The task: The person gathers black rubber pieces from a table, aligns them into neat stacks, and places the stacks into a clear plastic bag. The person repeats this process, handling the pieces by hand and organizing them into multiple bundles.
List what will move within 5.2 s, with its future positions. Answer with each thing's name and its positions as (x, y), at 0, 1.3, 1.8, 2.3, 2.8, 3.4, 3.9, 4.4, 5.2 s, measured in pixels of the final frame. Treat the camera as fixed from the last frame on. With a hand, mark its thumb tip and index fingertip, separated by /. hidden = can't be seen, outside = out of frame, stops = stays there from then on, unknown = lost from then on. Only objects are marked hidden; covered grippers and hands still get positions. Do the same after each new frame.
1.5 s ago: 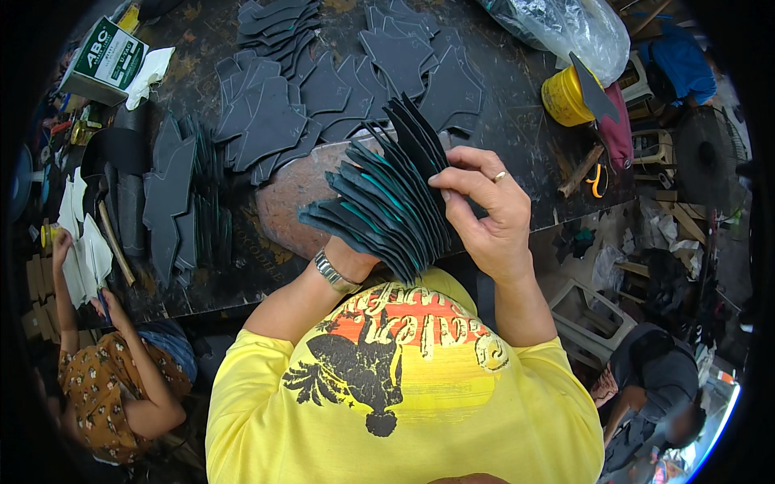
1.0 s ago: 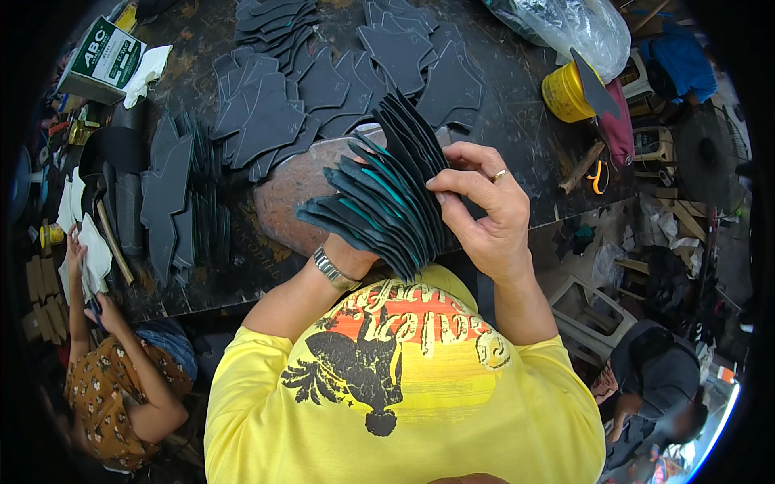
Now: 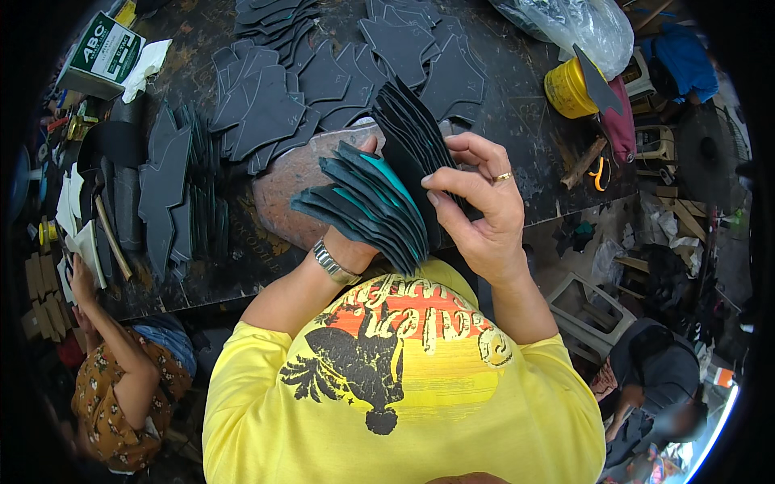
stack of black rubber pieces: (383, 185) (382, 181) (382, 181) (387, 170) (414, 171) (505, 152) (533, 132) (556, 137) (568, 143)
left hand: (358, 144)/(406, 142) (363, 144)/(414, 141) (362, 145)/(409, 143) (357, 152)/(404, 135) (363, 148)/(408, 145) (452, 168)/(453, 149) (523, 185)/(496, 124) (558, 188)/(528, 129) (401, 91)/(398, 69)
right hand: (433, 200)/(428, 180) (424, 215)/(413, 196) (414, 226)/(413, 202) (405, 234)/(412, 200) (409, 241)/(447, 148) (507, 175)/(498, 138) (551, 143)/(540, 113) (577, 130)/(584, 111) (465, 93)/(492, 68)

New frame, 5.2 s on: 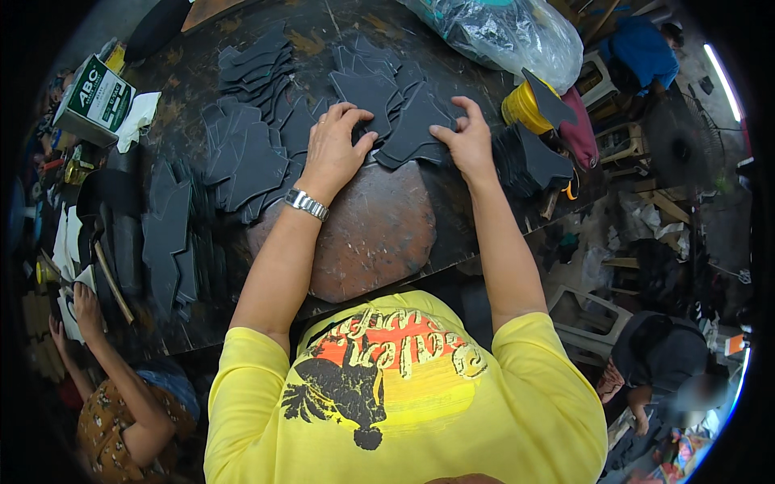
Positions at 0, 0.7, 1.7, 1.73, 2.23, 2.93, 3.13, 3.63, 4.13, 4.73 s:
stack of black rubber pieces: (394, 106) (384, 90) (386, 139) (385, 141) (377, 195) (358, 247) (380, 244) (391, 227) (399, 239) (389, 240)
left hand: (372, 137)/(367, 116) (363, 108)/(362, 93) (407, 172)/(385, 116) (406, 176)/(383, 127) (377, 181)/(365, 162) (360, 277)/(335, 208) (368, 262)/(373, 212) (374, 253)/(368, 206) (379, 254)/(382, 209) (376, 247)/(375, 186)
right hand: (430, 131)/(452, 103) (402, 85)/(434, 61) (408, 190)/(421, 119) (401, 195)/(422, 117) (401, 236)/(426, 159) (404, 261)/(356, 213) (408, 268)/(375, 196) (419, 269)/(412, 179) (479, 210)/(455, 157) (374, 159)/(367, 158)

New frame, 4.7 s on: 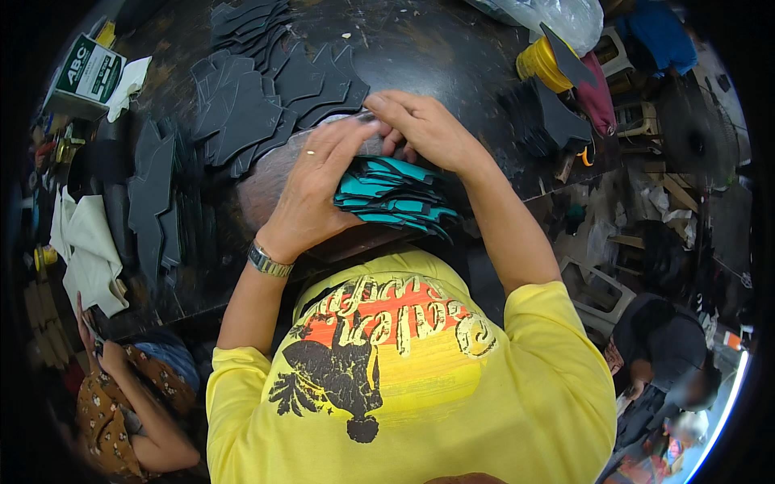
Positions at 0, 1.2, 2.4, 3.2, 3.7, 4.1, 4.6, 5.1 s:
stack of black rubber pieces: (392, 194) (341, 176) (324, 160) (345, 158) (355, 167) (351, 161) (356, 150) (352, 237)
left hand: (377, 201)/(377, 133) (345, 206)/(319, 138) (349, 211)/(295, 121) (345, 205)/(304, 122) (374, 214)/(334, 125) (383, 221)/(318, 112) (381, 192)/(328, 101) (340, 232)/(355, 148)
right hand: (377, 105)/(369, 106) (349, 71)/(373, 42) (358, 196)/(320, 171) (378, 184)/(393, 110) (366, 188)/(358, 94) (364, 205)/(355, 102) (367, 185)/(351, 102) (374, 225)/(343, 230)

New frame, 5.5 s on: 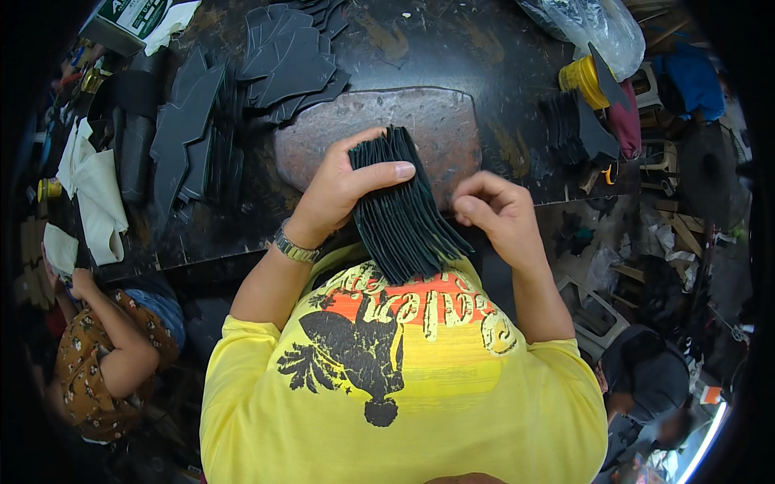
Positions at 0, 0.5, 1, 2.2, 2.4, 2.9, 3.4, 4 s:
left hand: (404, 172)/(409, 157) (405, 161)/(415, 148) (413, 158)/(422, 139) (414, 154)/(423, 142) (414, 155)/(424, 140) stops
right hand: (446, 208)/(448, 198) (431, 207)/(428, 157) (450, 201)/(447, 179) (443, 213)/(433, 188) (440, 220)/(431, 191) (429, 229)/(430, 201) (433, 226)/(424, 201) (421, 239)/(427, 208)

